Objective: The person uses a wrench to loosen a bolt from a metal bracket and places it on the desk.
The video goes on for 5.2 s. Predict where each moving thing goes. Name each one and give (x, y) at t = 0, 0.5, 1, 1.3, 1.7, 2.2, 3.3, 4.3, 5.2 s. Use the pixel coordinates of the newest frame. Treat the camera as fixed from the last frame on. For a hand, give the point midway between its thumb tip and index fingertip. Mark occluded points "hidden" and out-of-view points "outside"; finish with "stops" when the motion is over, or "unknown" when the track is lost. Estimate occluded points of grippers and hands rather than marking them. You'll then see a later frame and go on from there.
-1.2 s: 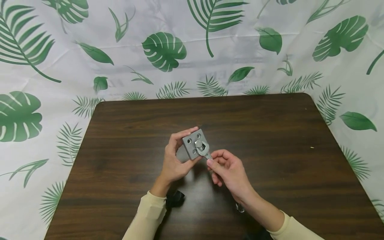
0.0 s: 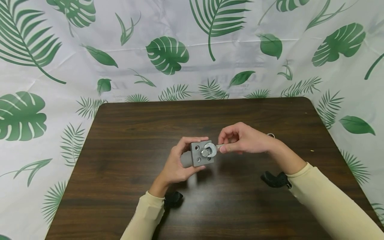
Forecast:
gray metal bracket: (198, 155) (199, 157) (196, 154) (191, 152) (190, 151) (189, 150) stops
silver combination wrench: (239, 143) (238, 136) (245, 144) (251, 157) (254, 167) (257, 167) hidden hidden hidden
silver hex bolt: (205, 153) (206, 155) (201, 152) (196, 150) (195, 149) (194, 148) (199, 145) (198, 144) hidden
left hand: (205, 154) (206, 156) (201, 153) (197, 151) (195, 151) (194, 149) (200, 144) stops
right hand: (223, 149) (222, 147) (233, 145) (238, 148) (244, 149) (248, 150) (201, 145) stops

